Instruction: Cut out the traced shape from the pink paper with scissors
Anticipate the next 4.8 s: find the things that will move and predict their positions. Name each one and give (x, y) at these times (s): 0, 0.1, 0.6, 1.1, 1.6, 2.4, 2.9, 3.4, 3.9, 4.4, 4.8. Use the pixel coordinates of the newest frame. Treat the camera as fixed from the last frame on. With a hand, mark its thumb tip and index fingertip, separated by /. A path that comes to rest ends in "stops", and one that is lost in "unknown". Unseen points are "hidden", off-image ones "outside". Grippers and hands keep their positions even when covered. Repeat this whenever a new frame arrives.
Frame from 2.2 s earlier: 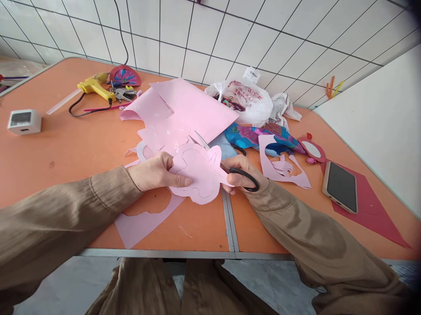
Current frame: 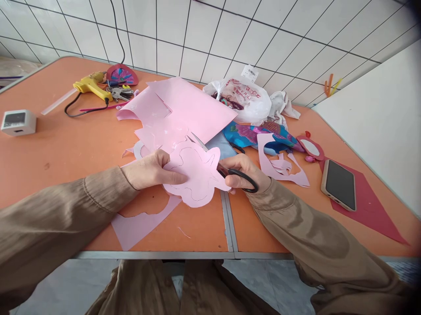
pink paper cutout with traced outline: (195, 176) (195, 176) (195, 175) (195, 175) (194, 170) (188, 156) (194, 161) (193, 162) (193, 164) (191, 175) (190, 166)
black-handled scissors: (224, 170) (224, 170) (222, 169) (223, 168) (224, 167) (226, 163) (225, 164) (225, 164) (231, 153) stops
left hand: (188, 183)/(175, 186) (188, 183)/(175, 185) (187, 183)/(176, 183) (186, 180)/(172, 183) (184, 175)/(176, 174) (186, 157)/(179, 158) (191, 175)/(185, 171) (190, 175)/(184, 171) (187, 172)/(183, 169) (184, 181)/(182, 182) (186, 162)/(180, 163)
right hand: (223, 183)/(214, 182) (223, 183)/(215, 182) (222, 183)/(217, 182) (219, 182)/(218, 182) (221, 179)/(217, 178) (224, 172)/(210, 173) (222, 176)/(214, 173) (221, 177)/(219, 177) (229, 162)/(219, 165) (212, 167)/(213, 153) (212, 170)/(211, 155)

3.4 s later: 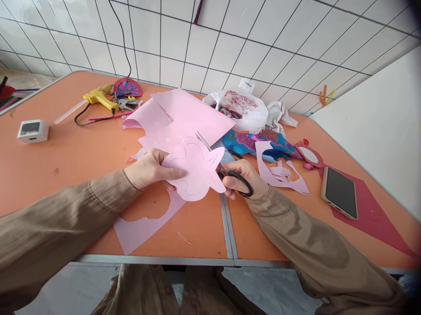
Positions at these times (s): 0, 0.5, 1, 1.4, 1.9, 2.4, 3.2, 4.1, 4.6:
pink paper cutout with traced outline: (193, 169) (193, 170) (191, 181) (190, 172) (188, 181) (190, 176) (186, 163) (139, 118) (166, 141)
black-handled scissors: (224, 171) (230, 160) (233, 162) (235, 165) (238, 163) (248, 166) hidden (240, 172) (246, 157)
left hand: (190, 181)/(185, 177) (187, 178)/(184, 175) (185, 187)/(182, 188) (186, 169)/(181, 170) (189, 176)/(186, 175) (191, 177)/(186, 174) (184, 160)/(179, 164) (138, 115)/(134, 120) (166, 136)/(157, 141)
right hand: (220, 183)/(218, 183) (226, 169)/(218, 172) (211, 174)/(212, 160) (211, 176)/(210, 162) (212, 173)/(211, 156) (232, 164)/(216, 164) unknown

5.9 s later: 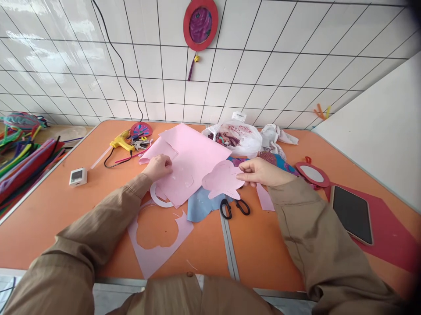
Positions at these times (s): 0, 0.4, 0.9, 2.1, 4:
pink paper cutout with traced outline: (223, 179) (222, 177) (225, 188) (224, 193) (202, 178)
left hand: (175, 166)/(173, 161) (170, 165)/(171, 161) (171, 166)/(171, 165) (173, 174)/(174, 160) (203, 183)/(198, 188)
right hand: (232, 179)/(247, 179) (232, 178)/(246, 178) (233, 186)/(248, 184) (231, 190)/(247, 185) (216, 173)/(221, 176)

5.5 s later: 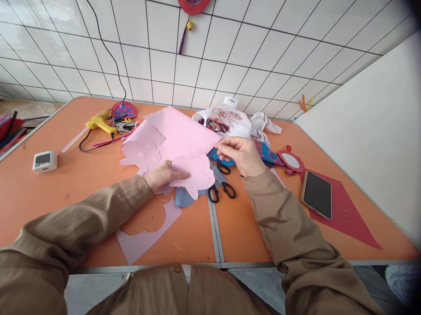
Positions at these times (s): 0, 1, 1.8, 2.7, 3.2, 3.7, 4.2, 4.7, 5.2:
pink paper cutout with traced outline: (192, 173) (180, 152) (177, 143) (207, 145) (206, 143) (204, 135) (203, 147) (201, 152) (205, 140)
black-handled scissors: (220, 185) (223, 192) (252, 193) (285, 89) (253, 104) (248, 108) (247, 106) (235, 116) (240, 113)
left hand: (191, 176)/(189, 173) (181, 157)/(178, 166) (180, 150)/(175, 157) (205, 152)/(199, 156) (199, 139)/(195, 143) (201, 135)/(191, 147) (200, 144)/(197, 150) (201, 147)/(199, 151) (198, 139)/(187, 145)
right hand: (214, 146)/(213, 150) (230, 192)/(223, 186) (261, 194)/(241, 188) (238, 118)/(252, 106) (225, 129)/(233, 114) (224, 129)/(230, 118) (230, 122)/(232, 118) (215, 137)/(223, 123) (221, 129)/(227, 119)

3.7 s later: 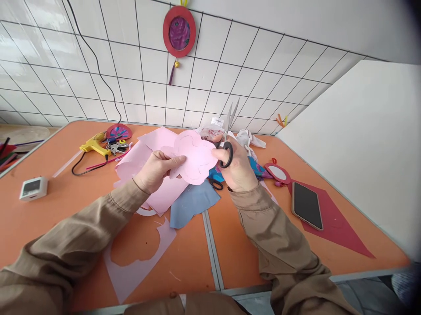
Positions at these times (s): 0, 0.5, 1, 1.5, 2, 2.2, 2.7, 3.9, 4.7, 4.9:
pink paper cutout with traced outline: (194, 157) (194, 168) (192, 173) (196, 161) (193, 159) (192, 161) (190, 169) (178, 140) (187, 173) (189, 167)
black-handled scissors: (226, 140) (224, 139) (216, 146) (221, 142) (221, 143) (218, 144) (211, 149) (209, 149) (206, 158) (212, 152)
left hand: (191, 158)/(183, 168) (191, 166)/(189, 171) (192, 169)/(190, 172) (189, 161)/(179, 166) (190, 162)/(190, 159) (192, 163)/(190, 159) (189, 171)/(187, 169) (178, 146)/(176, 149) (183, 176)/(167, 177) (187, 170)/(175, 173)
right hand: (211, 151)/(216, 141) (216, 146)/(217, 141) (204, 158)/(210, 146) (209, 151)/(214, 141) (207, 152)/(214, 143) (204, 153)/(210, 145) (198, 160)/(206, 149) (200, 156)/(208, 149) (194, 168)/(201, 155) (198, 160)/(205, 152)

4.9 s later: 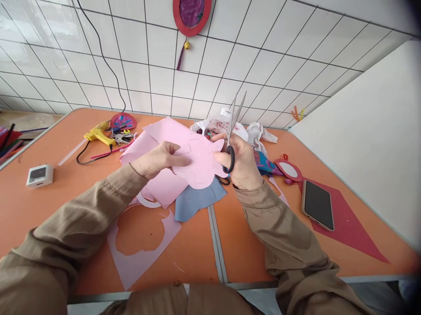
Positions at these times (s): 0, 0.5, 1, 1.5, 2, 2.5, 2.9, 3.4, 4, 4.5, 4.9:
pink paper cutout with traced outline: (197, 160) (193, 147) (197, 154) (191, 137) (177, 120) (192, 132) (198, 133) (182, 119) (179, 113) (181, 114) (183, 118)
black-handled scissors: (229, 143) (226, 143) (230, 141) (244, 133) (225, 151) (233, 143) (236, 144) (228, 162) (212, 165) (212, 165) (231, 144)
left hand: (196, 162)/(183, 165) (191, 148)/(186, 149) (194, 152)/(189, 155) (193, 146)/(190, 142) (181, 130)/(178, 131) (192, 143)/(188, 145) (199, 149)/(198, 154) (187, 136)/(183, 143) (183, 135)/(180, 140) (182, 138)/(180, 141) (186, 139)/(184, 142)
right hand: (208, 152)/(215, 144) (209, 151)/(212, 142) (213, 151)/(217, 141) (232, 134)/(226, 133) (229, 157)/(211, 163) (207, 157)/(216, 147) (211, 152)/(220, 148) (217, 168)/(212, 162) (209, 173)/(199, 178) (208, 173)/(200, 178) (207, 151)/(213, 144)

